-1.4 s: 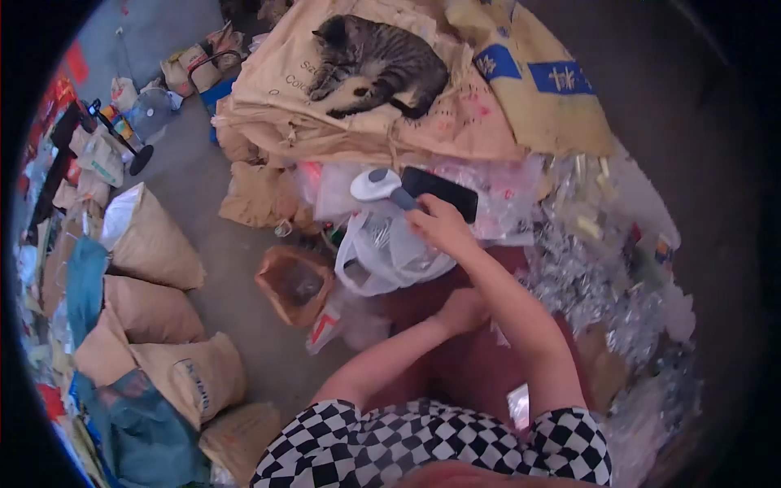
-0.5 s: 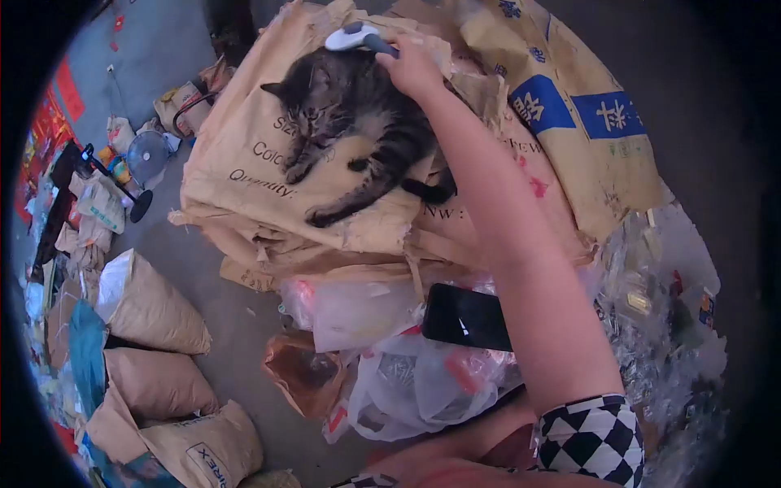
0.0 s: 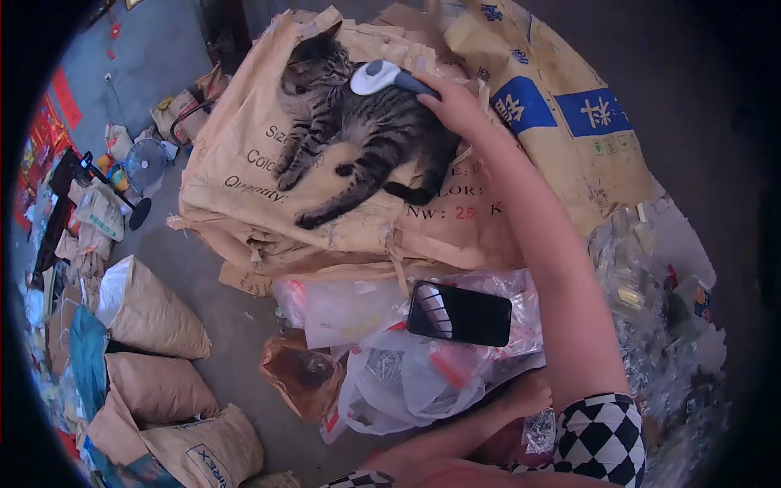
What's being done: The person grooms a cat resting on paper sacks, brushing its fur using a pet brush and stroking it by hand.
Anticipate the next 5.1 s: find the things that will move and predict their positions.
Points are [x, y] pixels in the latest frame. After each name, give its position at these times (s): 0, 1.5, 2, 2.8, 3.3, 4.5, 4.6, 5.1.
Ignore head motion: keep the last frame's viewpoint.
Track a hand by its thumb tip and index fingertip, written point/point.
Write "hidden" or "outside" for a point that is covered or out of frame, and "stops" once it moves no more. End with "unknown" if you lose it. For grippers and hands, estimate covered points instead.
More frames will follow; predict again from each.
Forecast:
white and gray pet brush: [393, 78] [418, 81] [468, 136] [384, 87] [411, 155] [360, 53] [351, 63] [396, 91]
right hand: [419, 98]/[414, 76] [445, 104]/[440, 80] [502, 161]/[496, 134] [399, 121]/[400, 96] [420, 204]/[432, 174] [381, 67]/[391, 51] [379, 77]/[390, 61] [442, 180]/[441, 155]

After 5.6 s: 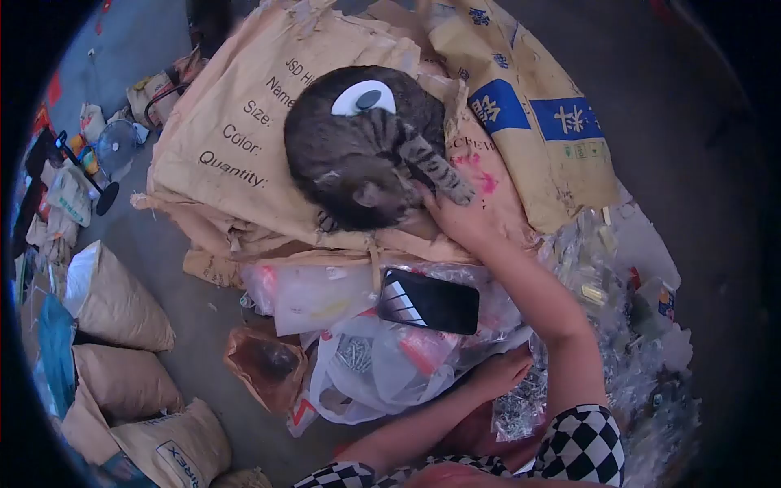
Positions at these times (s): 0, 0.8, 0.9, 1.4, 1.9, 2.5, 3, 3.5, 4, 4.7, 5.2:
white and gray pet brush: [383, 117] [395, 141] [397, 149] [447, 169] [535, 199] [548, 214] [532, 216] [535, 226] [531, 229] [530, 232] [524, 232]
right hand: [421, 186]/[422, 166] [433, 212]/[436, 172] [434, 217]/[433, 176] [485, 214]/[488, 189] [595, 235]/[572, 237] [602, 253]/[578, 250] [583, 256]/[556, 252] [581, 261]/[554, 267] [577, 261]/[547, 264] [576, 262]/[549, 270] [573, 266]/[542, 270]

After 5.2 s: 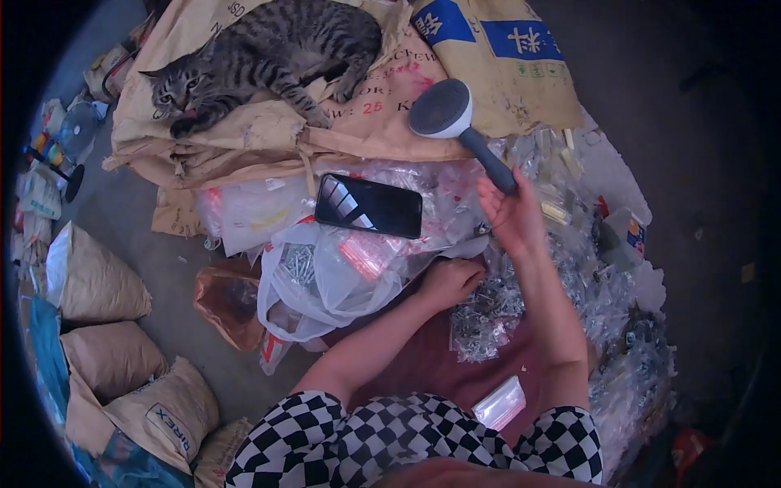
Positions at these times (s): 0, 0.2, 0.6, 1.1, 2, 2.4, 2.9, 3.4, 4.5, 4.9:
white and gray pet brush: [465, 133] [460, 137] [458, 139] [456, 143] [322, 21] [310, 11] [380, 28] [428, 70] [369, 58] [205, 62]
right hand: [521, 168]/[487, 172] [512, 173]/[481, 173] [508, 174]/[480, 174] [502, 179]/[479, 178] [356, 29]/[362, 16] [336, 19]/[334, 6] [406, 40]/[409, 28] [463, 83]/[463, 64] [412, 81]/[411, 64] [245, 52]/[229, 36]

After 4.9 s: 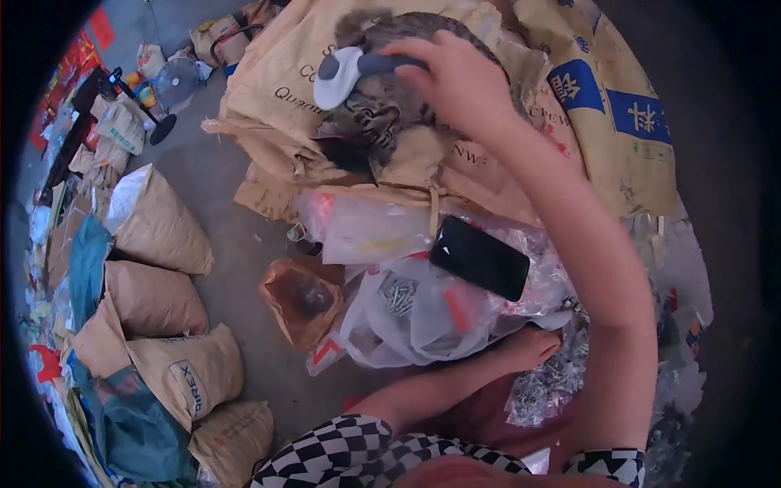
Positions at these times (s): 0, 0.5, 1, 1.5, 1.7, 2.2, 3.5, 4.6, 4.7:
white and gray pet brush: [360, 66] [428, 106] [429, 124] [448, 120] [456, 118] [434, 140] [464, 162] [466, 154] [462, 141]
right hand: [406, 71]/[391, 48] [470, 139]/[474, 114] [461, 165]/[473, 149] [477, 161]/[484, 152] [482, 160]/[487, 155] [471, 173]/[481, 157] [501, 192]/[508, 178] [503, 183]/[511, 160] [495, 166]/[503, 143]

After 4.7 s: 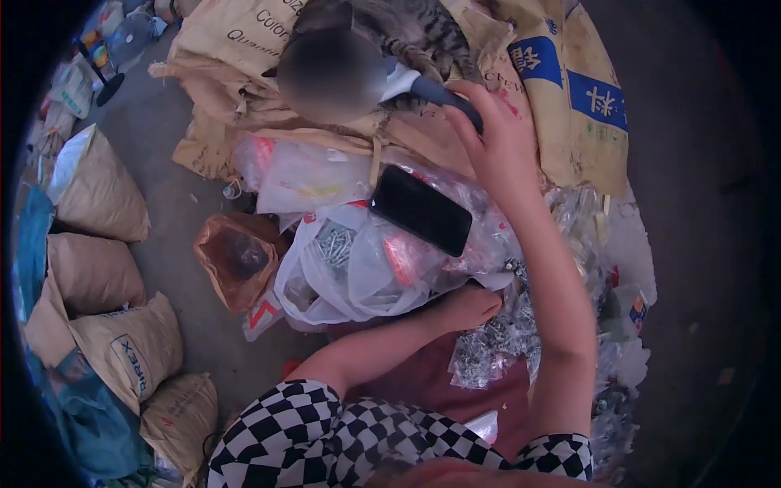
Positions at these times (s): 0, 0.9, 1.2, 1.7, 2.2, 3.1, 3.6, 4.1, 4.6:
white and gray pet brush: [416, 84] [443, 113] [468, 119] [469, 136] [427, 85] [429, 95] [454, 75] [469, 123] [518, 145]
right hand: [448, 111]/[459, 91] [487, 150]/[490, 124] [513, 154]/[516, 132] [514, 175]/[518, 147] [455, 139]/[466, 112] [467, 135]/[472, 119] [484, 121]/[491, 94] [499, 168]/[507, 137] [551, 192]/[558, 159]

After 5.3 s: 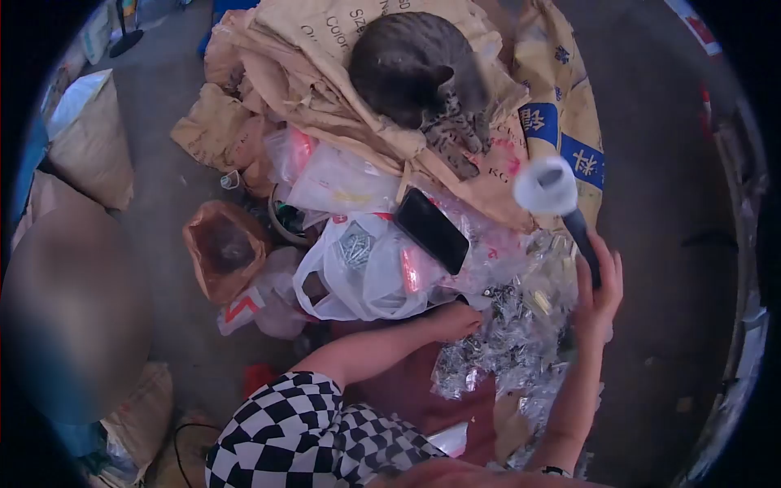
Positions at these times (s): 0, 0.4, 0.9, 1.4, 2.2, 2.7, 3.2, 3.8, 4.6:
white and gray pet brush: [566, 210] [338, 34] [402, 105] [449, 142] [476, 146] [481, 147] [528, 142] [427, 33] [442, 149]
right hand: [581, 257]/[590, 233] [365, 58]/[352, 40] [446, 150]/[435, 111] [476, 192]/[481, 160] [512, 184]/[499, 176] [512, 185]/[495, 194] [538, 178]/[523, 171] [451, 49]/[447, 39] [482, 190]/[480, 163]

